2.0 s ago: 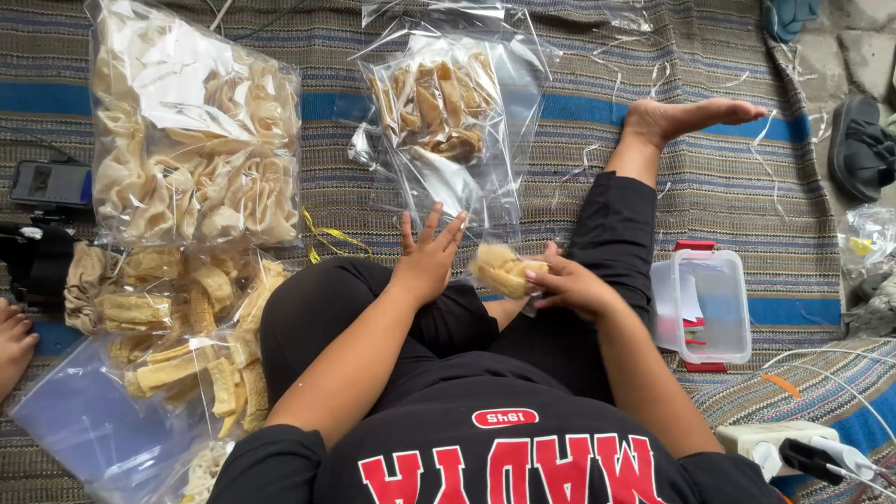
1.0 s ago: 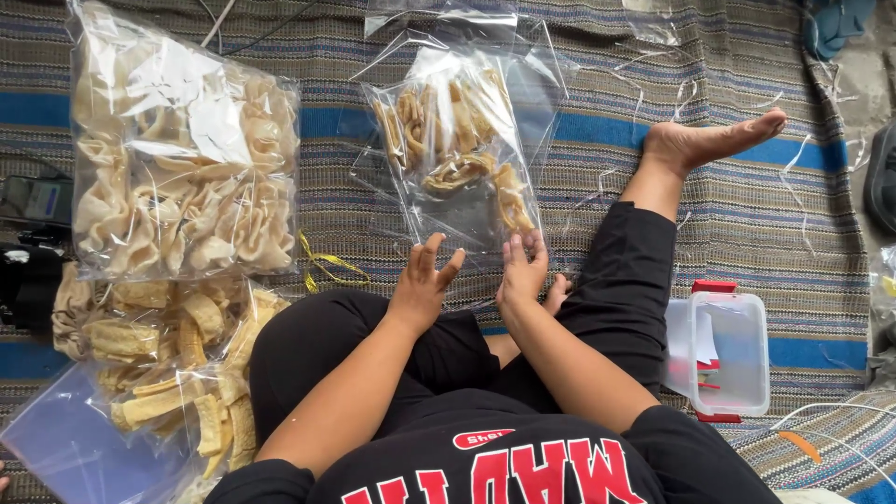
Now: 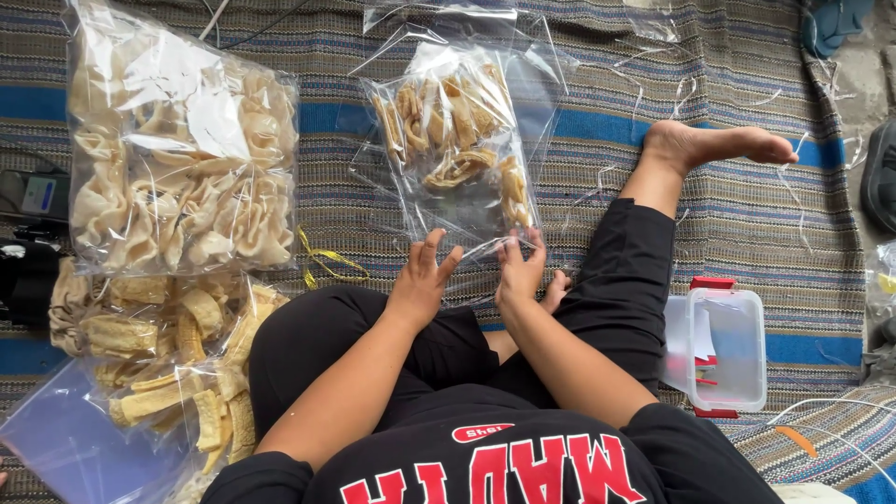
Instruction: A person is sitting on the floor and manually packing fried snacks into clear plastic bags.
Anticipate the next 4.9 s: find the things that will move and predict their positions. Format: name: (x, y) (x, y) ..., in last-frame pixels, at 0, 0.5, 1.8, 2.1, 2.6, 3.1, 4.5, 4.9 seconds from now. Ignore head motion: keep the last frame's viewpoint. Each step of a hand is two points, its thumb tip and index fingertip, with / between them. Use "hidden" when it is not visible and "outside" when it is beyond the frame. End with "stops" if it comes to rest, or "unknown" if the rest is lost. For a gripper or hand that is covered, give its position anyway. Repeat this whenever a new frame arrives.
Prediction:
small clear packet of yellow fried snacks: (253, 319) (253, 319) (253, 319) (248, 308) (343, 297) (477, 304) stops
left hand: (429, 272)/(457, 255) (431, 273)/(455, 252) (330, 269)/(322, 249) (243, 338)/(234, 327) (315, 336)/(304, 299) (449, 290)/(441, 261) (454, 286)/(464, 281) (443, 273)/(454, 276)
right hand: (511, 238)/(532, 233) (507, 251)/(516, 245) (498, 300)/(488, 296) (489, 305)/(479, 297) (509, 301)/(502, 280) (506, 301)/(521, 287) (527, 278)/(511, 270) (532, 273)/(508, 278)

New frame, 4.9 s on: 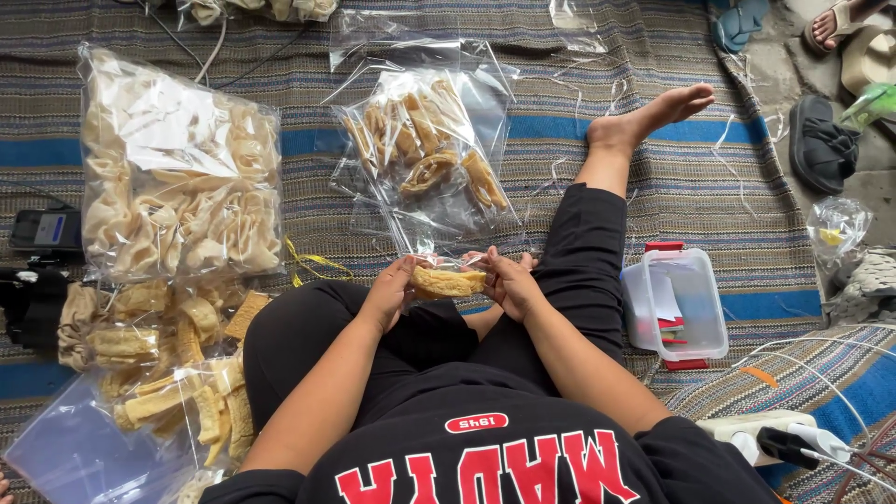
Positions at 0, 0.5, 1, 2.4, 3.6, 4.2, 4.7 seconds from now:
small clear packet of yellow fried snacks: (448, 280) (445, 272) (443, 263) (489, 214) (506, 270) (462, 199) (457, 188)
left hand: (413, 254)/(424, 259) (404, 246)/(424, 250) (427, 267)/(419, 251) (431, 261)/(423, 244) (446, 287)/(433, 245) (437, 267)/(447, 239) (414, 264)/(432, 235)
right hand: (491, 245)/(473, 256) (489, 250)/(475, 252) (471, 267)/(471, 257) (502, 243)/(511, 221) (531, 262)/(536, 263) (466, 228)/(488, 224) (480, 220)/(498, 218)

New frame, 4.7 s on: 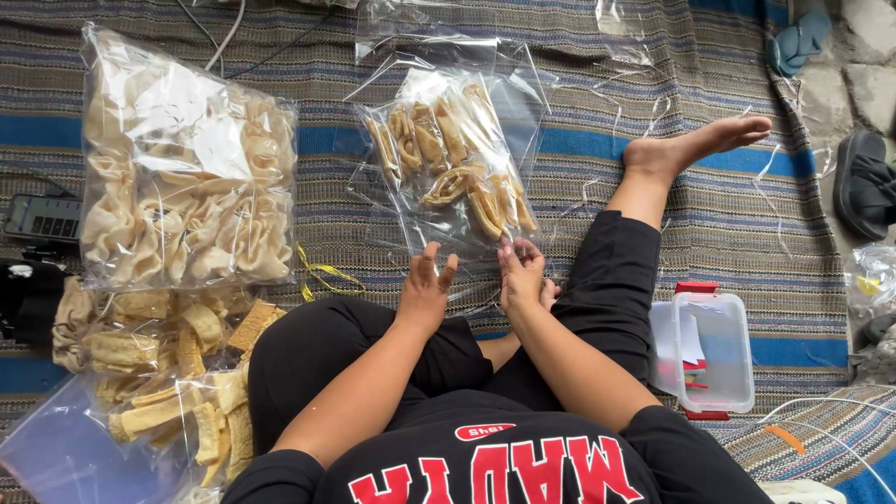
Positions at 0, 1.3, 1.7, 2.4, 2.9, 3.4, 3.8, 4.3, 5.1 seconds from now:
left hand: (432, 286)/(456, 262) (437, 290)/(453, 257) (430, 286)/(451, 259) (429, 288)/(454, 258) (427, 289)/(454, 255) (417, 290)/(449, 256) (424, 287)/(448, 244) (433, 289)/(452, 250) (429, 287)/(454, 251)
right hand: (506, 244)/(525, 242) (499, 249)/(510, 252) (513, 243)/(519, 246) (501, 243)/(491, 237) (475, 256)/(473, 231) (479, 252)/(485, 216) (476, 251)/(485, 215) (470, 257)/(481, 217) (492, 260)/(497, 240)

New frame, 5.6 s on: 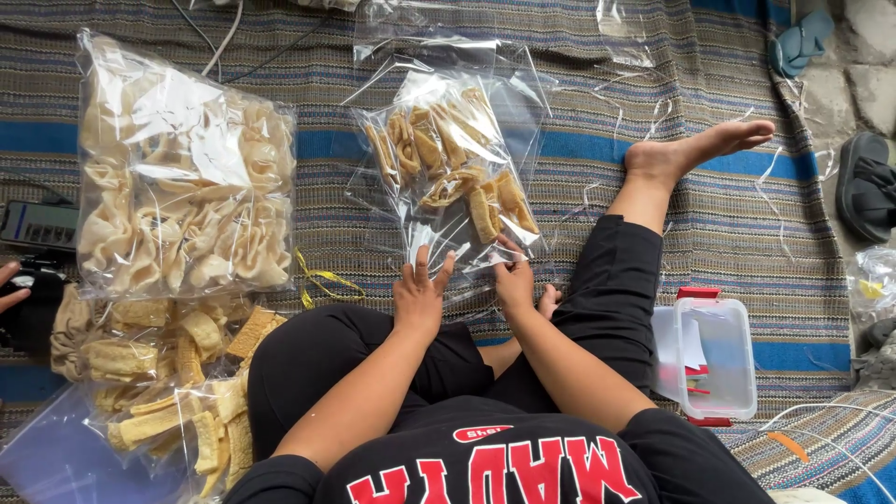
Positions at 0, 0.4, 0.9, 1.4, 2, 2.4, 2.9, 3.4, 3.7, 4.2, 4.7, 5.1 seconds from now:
small clear packet of yellow fried snacks: (122, 360) (122, 360) (122, 360) (122, 360) (122, 360) (122, 360) (122, 360) (122, 360) (109, 367) (101, 354) (451, 288) (475, 306)
left hand: (418, 293)/(452, 253) (434, 294)/(453, 258) (443, 298)/(453, 256) (445, 299)/(452, 255) (466, 321)/(462, 260) (482, 342)/(469, 294) (168, 382)/(55, 405) (188, 391)/(125, 391) (173, 391)/(143, 372) (93, 428)/(82, 443) (450, 343)/(414, 339) (454, 344)/(422, 313)
right hand: (490, 260)/(500, 236) (496, 259)/(504, 236) (497, 262)/(512, 262) (492, 260)/(494, 270) (520, 275)/(522, 280) (499, 305)/(491, 309) (482, 316)/(475, 314) (487, 317)/(478, 312) (487, 317)/(479, 314) (486, 319)/(480, 317) (532, 308)/(489, 305) (490, 321)/(504, 299)

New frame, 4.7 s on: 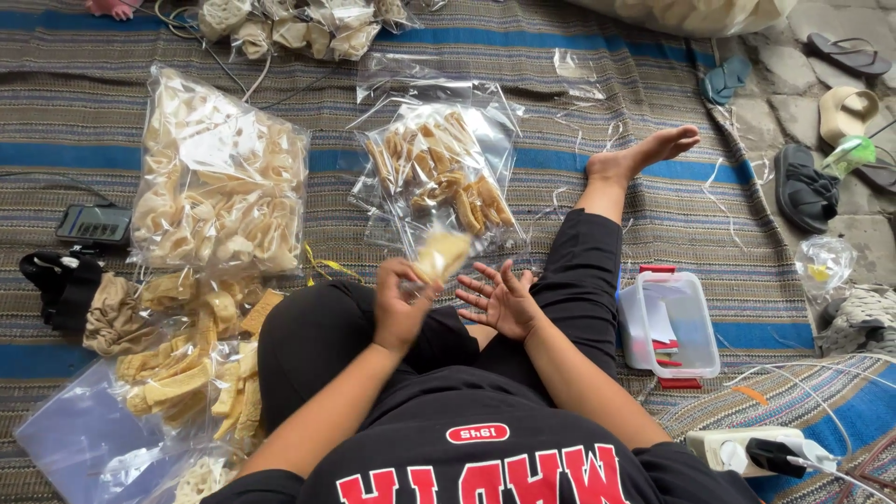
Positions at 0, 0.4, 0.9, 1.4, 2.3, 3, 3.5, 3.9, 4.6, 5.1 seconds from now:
small clear packet of yellow fried snacks: (441, 258) (464, 283) (444, 303) (450, 306) (421, 282) (412, 277) (412, 272) (483, 242) (474, 232) (454, 225)
left hand: (438, 283)/(409, 282) (444, 295)/(416, 276) (453, 321)/(439, 282) (455, 329)/(448, 295) (409, 274)/(408, 264) (410, 272)/(401, 264) (418, 274)/(405, 268) (448, 295)/(443, 274) (440, 270)/(457, 241) (423, 258)/(444, 240)
right hand: (507, 258)/(474, 268) (475, 281)/(488, 267) (471, 278)/(466, 276) (482, 273)/(479, 275) (462, 288)/(452, 290) (458, 291)/(460, 292) (432, 331)/(428, 298) (499, 269)/(513, 251) (480, 258)/(494, 249) (466, 252)/(488, 246)

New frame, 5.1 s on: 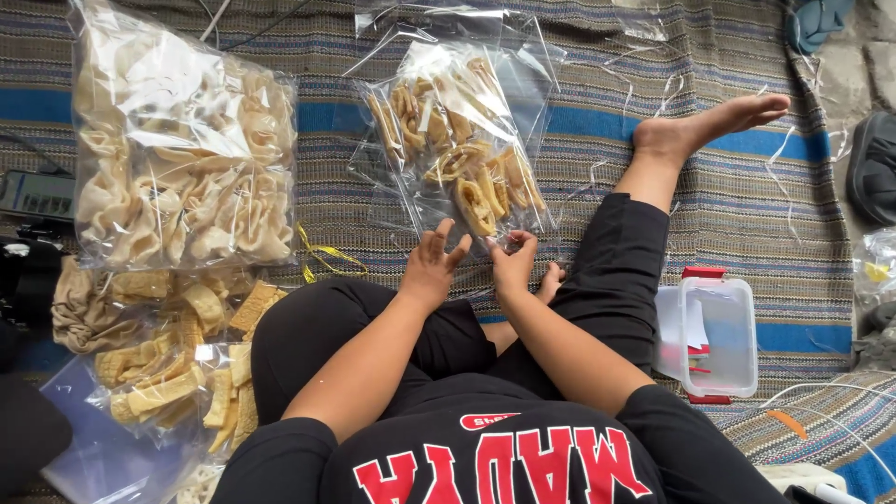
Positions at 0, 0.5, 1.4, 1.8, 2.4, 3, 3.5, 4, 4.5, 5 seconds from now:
left hand: (441, 256)/(468, 241) (442, 252)/(462, 224) (418, 250)/(444, 212) (427, 254)/(449, 216) (418, 258)/(457, 218) (420, 260)/(453, 216) (432, 263)/(454, 217) (450, 302)/(444, 248) (238, 349)/(165, 329) (181, 356)/(160, 359)
right hand: (489, 241)/(515, 235) (459, 252)/(459, 227) (463, 235)/(462, 210) (463, 248)/(460, 230) (471, 235)/(469, 234) (483, 229)/(493, 245) (479, 236)/(505, 232) (508, 271)/(539, 264) (501, 293)/(495, 293) (500, 299)/(496, 293)

